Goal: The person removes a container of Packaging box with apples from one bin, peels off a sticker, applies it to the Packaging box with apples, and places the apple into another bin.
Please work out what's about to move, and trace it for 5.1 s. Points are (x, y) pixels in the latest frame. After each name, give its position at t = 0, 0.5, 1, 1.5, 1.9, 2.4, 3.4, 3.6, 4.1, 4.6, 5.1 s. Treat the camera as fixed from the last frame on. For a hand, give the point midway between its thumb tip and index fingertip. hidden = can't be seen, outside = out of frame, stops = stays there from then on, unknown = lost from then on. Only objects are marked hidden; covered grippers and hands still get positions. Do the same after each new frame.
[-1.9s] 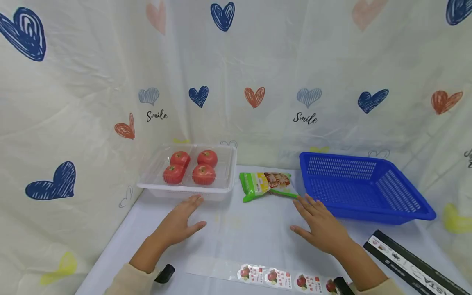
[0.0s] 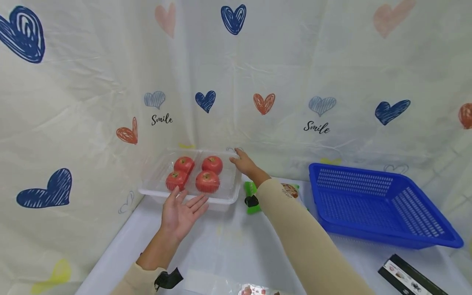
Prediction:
clear plastic box with two apples: (214, 173) (213, 168) (226, 171) (238, 173) (244, 180) (260, 184) (274, 204) (274, 208) (279, 219) (283, 231) (282, 240)
left hand: (189, 187) (193, 184) (200, 183) (214, 185) (219, 185) (235, 183) (247, 185) (248, 187) (253, 199) (253, 205) (253, 212)
right hand: (239, 153) (239, 147) (253, 150) (265, 151) (274, 161) (292, 171) (312, 205) (314, 212) (322, 230) (327, 242) (325, 252)

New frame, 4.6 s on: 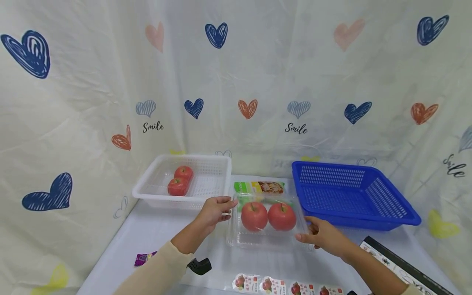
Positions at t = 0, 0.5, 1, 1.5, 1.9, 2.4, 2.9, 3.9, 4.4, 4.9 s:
clear plastic box with two apples: (268, 220) (268, 228) stops
apple label sticker: (246, 283) (246, 283) (246, 283) (246, 283) (246, 283) (246, 283) (246, 283) (260, 291) (260, 283) hidden
strip of sticker backing with labels: (260, 284) (260, 284) (260, 284) (260, 284) (260, 284) (260, 284) (260, 284) (270, 293) (256, 287) (252, 286)
left hand: (241, 201) (242, 207) (241, 209) (241, 210) (234, 213) (230, 262) (237, 282) (254, 285) (261, 278) (261, 277)
right hand: (307, 228) (306, 237) (304, 238) (304, 238) (309, 249) (315, 281) (313, 286) (279, 291) (264, 289) (263, 291)

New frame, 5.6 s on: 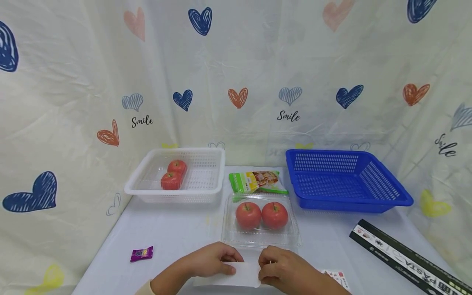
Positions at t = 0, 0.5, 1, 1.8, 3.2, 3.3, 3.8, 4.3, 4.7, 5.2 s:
apple label sticker: hidden (264, 275) (266, 268) (263, 231) (259, 214) stops
left hand: (245, 271) (239, 273) (233, 268) (230, 229) stops
right hand: (265, 283) (272, 278) (276, 263) (268, 222) (262, 210) (262, 210) (262, 213) (256, 214) (256, 211) (258, 204)

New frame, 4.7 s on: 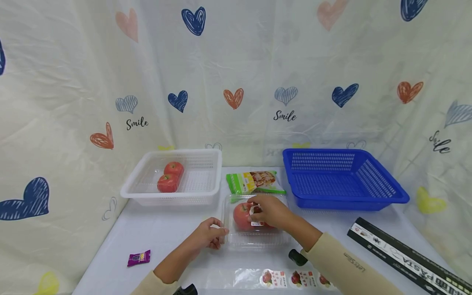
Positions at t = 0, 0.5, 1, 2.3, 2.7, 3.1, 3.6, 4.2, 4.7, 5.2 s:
left hand: (232, 229) (232, 230) (231, 230) (228, 213) (231, 200) (234, 197) (233, 208) (234, 220) (236, 234) (243, 242)
right hand: (254, 212) (256, 204) (261, 205) (287, 207) (302, 250) (291, 261) (292, 249) (289, 237) (285, 227) (288, 214)

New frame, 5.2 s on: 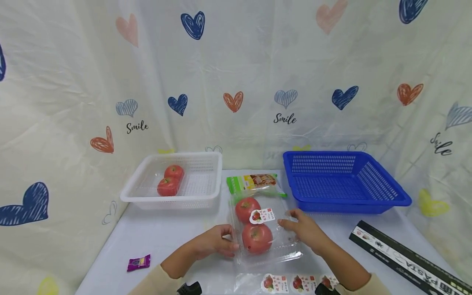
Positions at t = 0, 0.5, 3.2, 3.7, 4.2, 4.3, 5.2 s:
clear plastic box with two apples: (264, 228) (282, 206) hidden hidden (358, 179) stops
apple label sticker: (262, 216) (281, 197) hidden hidden (355, 172) stops
left hand: (244, 246) (252, 226) (303, 195) (301, 195) (259, 183) (247, 180) (178, 161)
right hand: (289, 218) (309, 196) unknown

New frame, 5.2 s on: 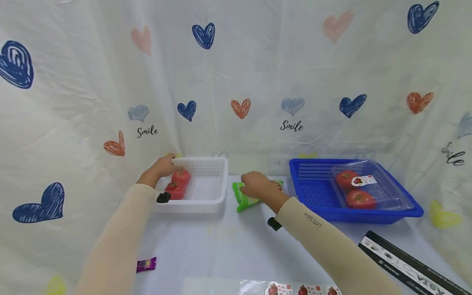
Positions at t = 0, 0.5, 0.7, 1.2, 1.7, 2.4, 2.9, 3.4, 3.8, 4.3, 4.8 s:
clear plastic box with two apples: (173, 184) (173, 183) (175, 182) (189, 181) (192, 174) (203, 168) (212, 185) (224, 206) (236, 216) (247, 222) (255, 228)
left hand: (186, 164) (174, 166) (179, 167) (186, 166) (181, 158) (186, 153) (188, 163) (201, 183) (210, 195) (217, 212) (223, 220)
right hand: (248, 187) (202, 193) (199, 192) (204, 185) (212, 179) (229, 170) (243, 183) (259, 200) (274, 207) (291, 207) (297, 209)

